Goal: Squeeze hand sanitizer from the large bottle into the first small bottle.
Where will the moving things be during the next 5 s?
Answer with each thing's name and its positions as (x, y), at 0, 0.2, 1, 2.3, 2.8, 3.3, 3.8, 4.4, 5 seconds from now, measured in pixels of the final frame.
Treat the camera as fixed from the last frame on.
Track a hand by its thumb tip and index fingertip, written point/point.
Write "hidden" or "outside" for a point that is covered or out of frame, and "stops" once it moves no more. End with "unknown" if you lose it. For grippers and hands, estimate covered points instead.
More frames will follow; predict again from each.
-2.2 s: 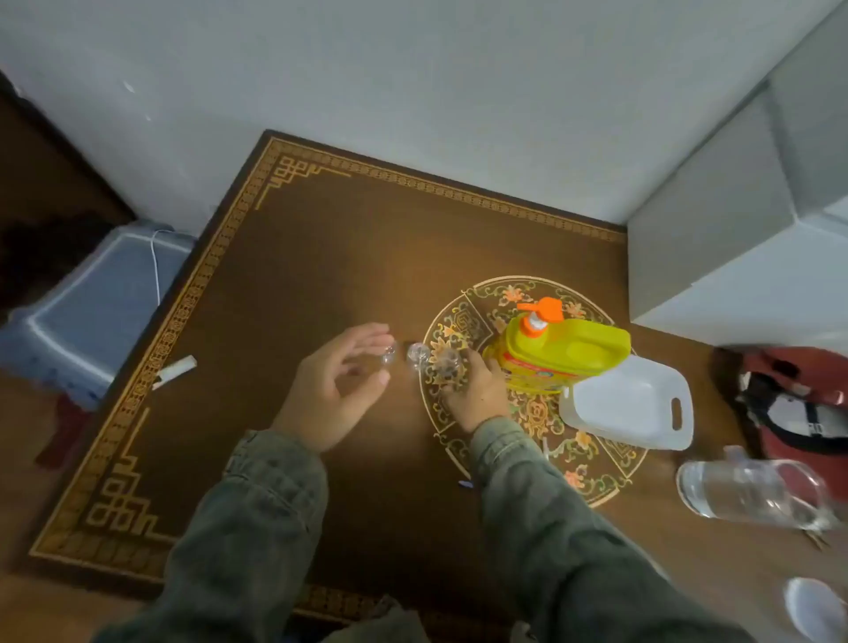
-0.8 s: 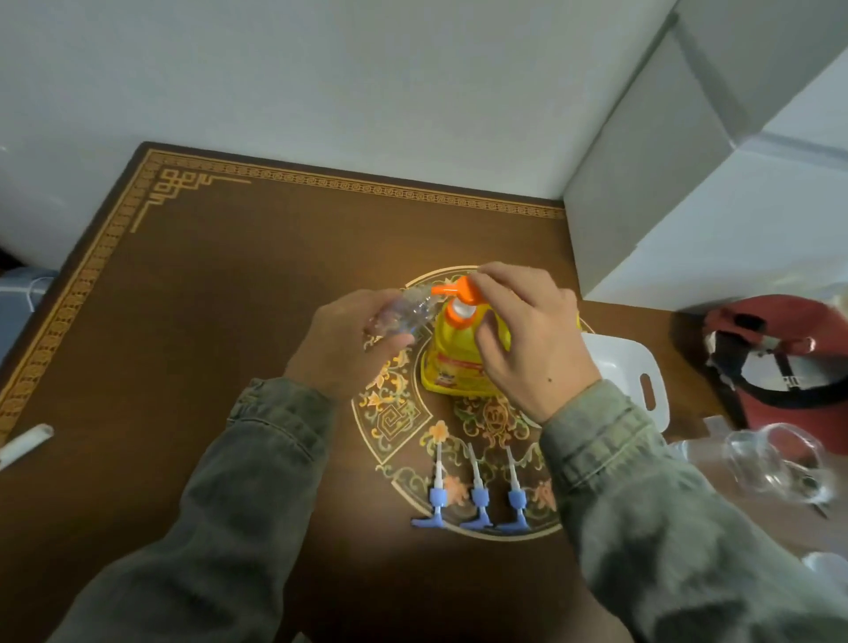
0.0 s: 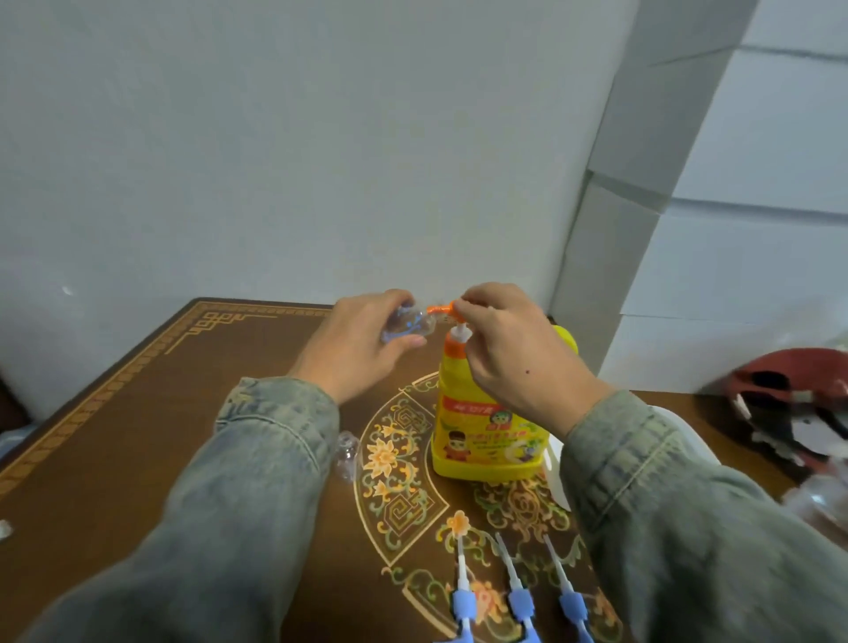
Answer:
small clear plastic bottle: (405, 323) (408, 322) (410, 335) (421, 324) (419, 336) (420, 324) (417, 336) (417, 332) (419, 324)
left hand: (425, 338)/(413, 304) (423, 335)/(414, 303) (420, 342)/(413, 325) (416, 331)/(427, 300) (418, 343)/(427, 311) (416, 334)/(427, 301) (417, 344)/(426, 311) (415, 337)/(426, 307) (415, 330)/(426, 301)
right hand: (473, 330)/(463, 323) (483, 336)/(459, 319) (484, 345)/(453, 332) (480, 340)/(461, 322) (476, 356)/(457, 339) (470, 337)/(459, 325) (469, 351)/(458, 350) (466, 338)/(457, 333) (471, 340)/(457, 323)

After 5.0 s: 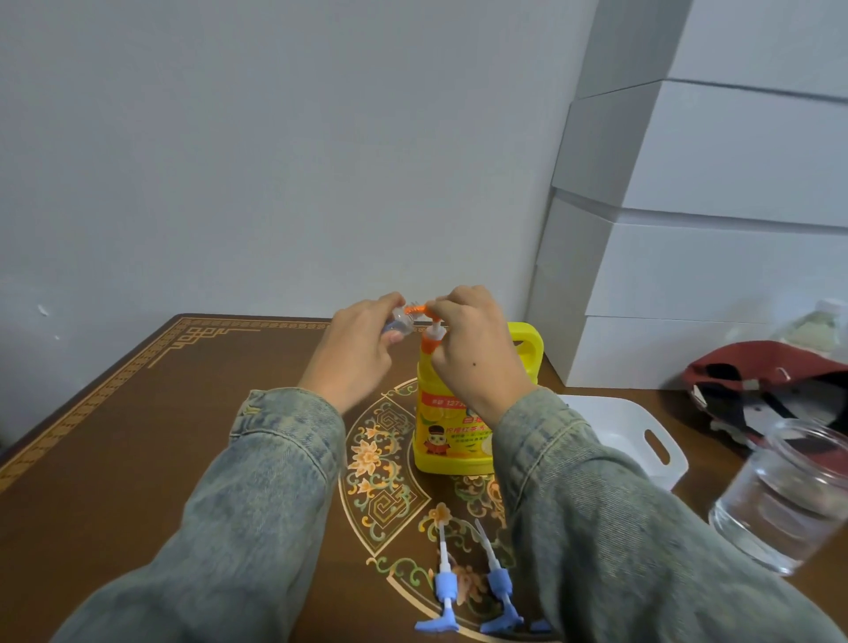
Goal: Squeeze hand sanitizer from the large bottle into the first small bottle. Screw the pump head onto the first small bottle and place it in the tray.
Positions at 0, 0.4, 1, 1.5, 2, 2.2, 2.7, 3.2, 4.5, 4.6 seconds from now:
small clear plastic bottle: (398, 322) (395, 323) (395, 329) (396, 324) (393, 332) (395, 323) (391, 328) (386, 344) (478, 538) (473, 538)
blue pump head with tube: (542, 623) (542, 623) (542, 623) (542, 623) (542, 623) (542, 623) (542, 623) (542, 623) (569, 607) (575, 588)
left hand: (393, 327)/(403, 301) (395, 329)/(403, 301) (396, 335)/(403, 306) (397, 330)/(403, 301) (398, 339)/(401, 307) (398, 331)/(401, 300) (396, 337)/(400, 308) (395, 349)/(387, 318) (490, 559)/(479, 514) (488, 560)/(477, 514)
right hand: (445, 334)/(432, 320) (445, 335)/(431, 318) (443, 336)/(433, 327) (442, 329)/(432, 319) (442, 332)/(433, 329) (443, 327)/(432, 319) (445, 335)/(432, 321) (465, 333)/(442, 312) (548, 556)/(565, 557) (553, 528)/(565, 522)

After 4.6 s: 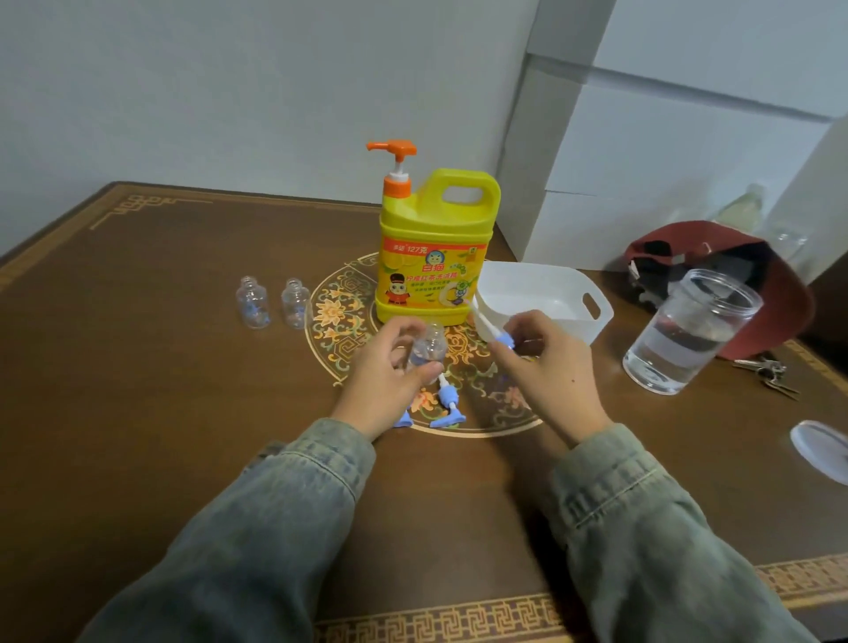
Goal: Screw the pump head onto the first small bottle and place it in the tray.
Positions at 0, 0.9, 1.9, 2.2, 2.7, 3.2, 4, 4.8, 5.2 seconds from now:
blue pump head with tube: (505, 341) (474, 302) (443, 324) (442, 327) (444, 325) (443, 328) (441, 322) (447, 327) (442, 322)
right hand: (495, 343)/(505, 339) (480, 303)/(463, 292) (447, 329)/(440, 306) (442, 335)/(441, 317) (432, 335)/(443, 322) (450, 323)/(443, 303) (442, 322)/(439, 317) (443, 331)/(435, 325) (435, 325)/(437, 310)

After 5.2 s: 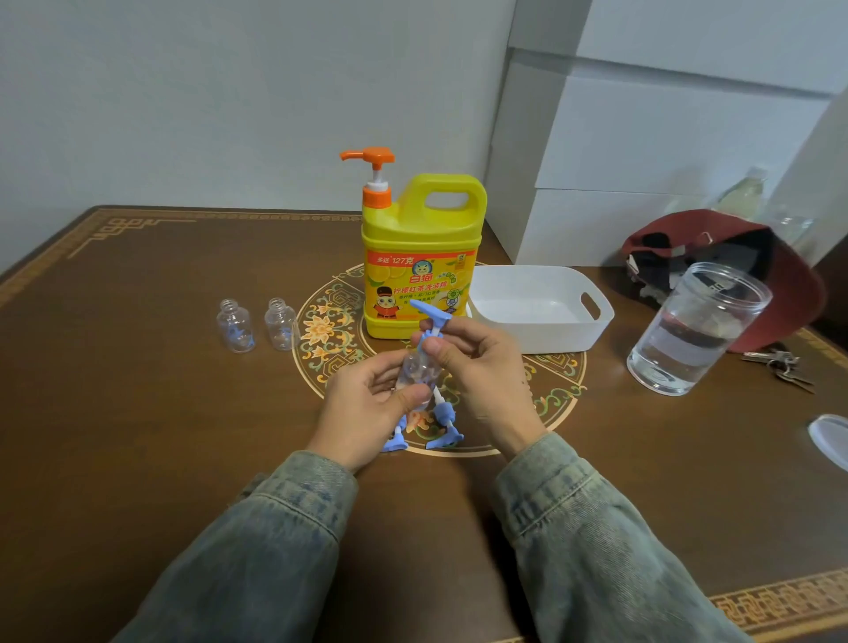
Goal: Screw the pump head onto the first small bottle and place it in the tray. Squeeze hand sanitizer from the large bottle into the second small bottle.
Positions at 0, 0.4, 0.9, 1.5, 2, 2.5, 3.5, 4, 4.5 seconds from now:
small clear plastic bottle: (417, 377) (418, 367) (503, 281) (480, 291) (478, 289) (478, 289) (478, 289) (478, 289) hidden
small clear plastic bottle: (280, 325) (280, 325) (280, 325) (280, 325) (280, 325) (280, 325) (292, 310) (322, 209) (327, 181)
blue pump head with tube: (429, 339) (434, 327) (515, 251) (487, 264) (483, 270) (483, 270) (483, 270) hidden hidden
left hand: (421, 391)/(421, 350) (423, 386)/(418, 342) (420, 280)/(418, 263) (444, 280)/(445, 265) (406, 293)/(410, 273) (218, 328)/(221, 303) (287, 344)/(276, 300) (325, 220)/(314, 190) (339, 180)/(321, 154)
right hand: (424, 342)/(425, 325) (428, 331)/(424, 312) (513, 253)/(510, 246) (484, 270)/(484, 261) (490, 272)/(492, 244) (297, 337)/(300, 304) (286, 306)/(271, 263) (403, 170)/(375, 130) (386, 174)/(367, 156)

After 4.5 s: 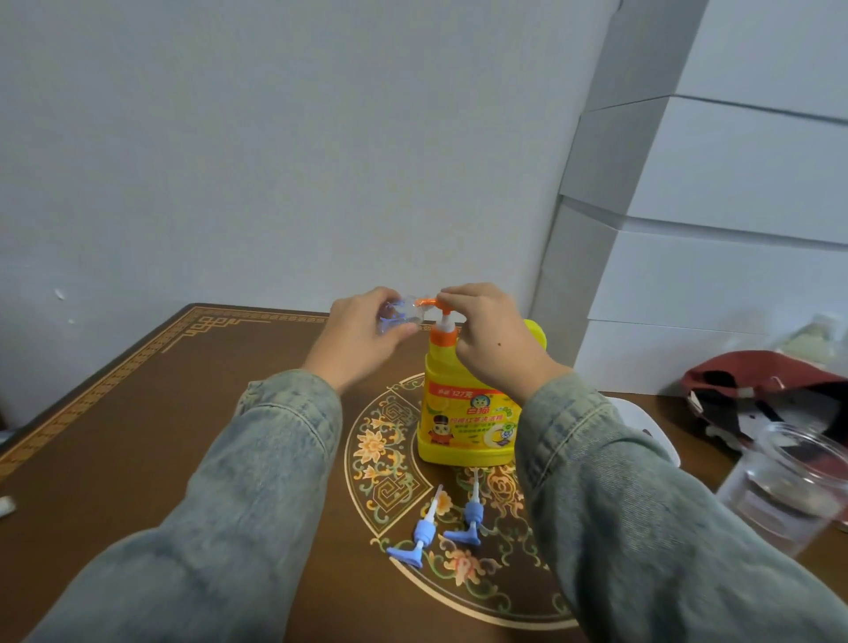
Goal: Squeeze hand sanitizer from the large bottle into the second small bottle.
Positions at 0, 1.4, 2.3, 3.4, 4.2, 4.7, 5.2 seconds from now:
left hand: (414, 324)/(400, 298) (422, 331)/(417, 303) (424, 327)/(418, 301) (422, 333)/(416, 307) (423, 319)/(420, 297) (423, 323)/(417, 300) (423, 329)/(416, 306)
right hand: (457, 322)/(440, 303) (451, 331)/(437, 325) (462, 328)/(439, 316) (454, 338)/(438, 328) (450, 323)/(440, 311) (450, 326)/(441, 317) (451, 333)/(440, 327)

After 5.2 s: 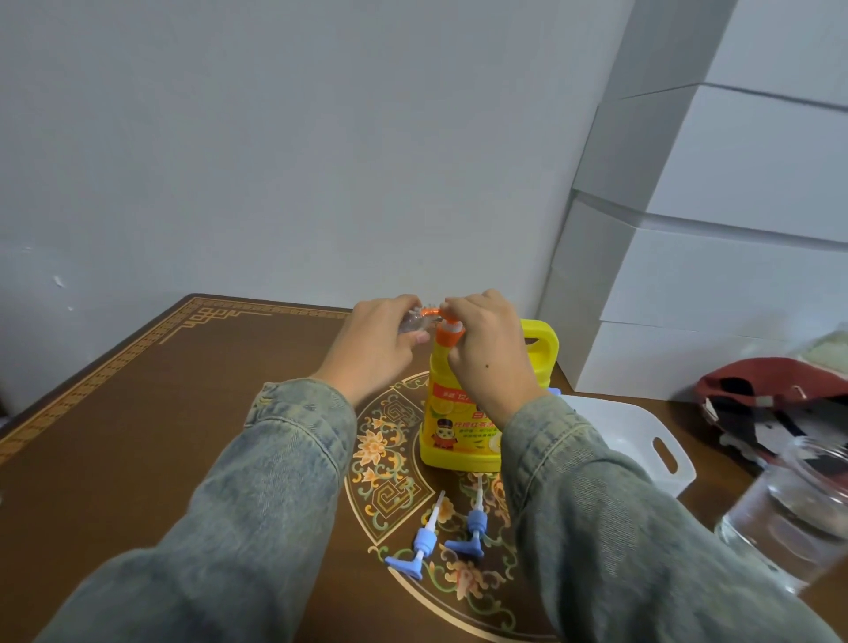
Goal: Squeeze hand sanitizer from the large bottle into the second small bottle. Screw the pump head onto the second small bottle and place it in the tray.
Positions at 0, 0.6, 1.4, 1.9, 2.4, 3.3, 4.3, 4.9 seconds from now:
small clear plastic bottle: (416, 321) (416, 321) (411, 313) (405, 322) (410, 392) (403, 485) (411, 500) (422, 503)
blue pump head with tube: (477, 522) (477, 522) (477, 522) (477, 522) (477, 522) (502, 495) (470, 453) (436, 475)
left hand: (429, 328)/(421, 304) (429, 330)/(423, 307) (430, 321)/(423, 294) (422, 329)/(418, 305) (423, 398)/(416, 363) (416, 498)/(410, 455) (428, 514)/(427, 472) (434, 519)/(426, 480)
right hand: (458, 333)/(447, 327) (457, 332)/(446, 323) (458, 325)/(446, 308) (460, 319)/(447, 303) (498, 416)/(474, 381) (489, 489)/(506, 486) (463, 455)/(452, 447) (453, 482)/(450, 427)

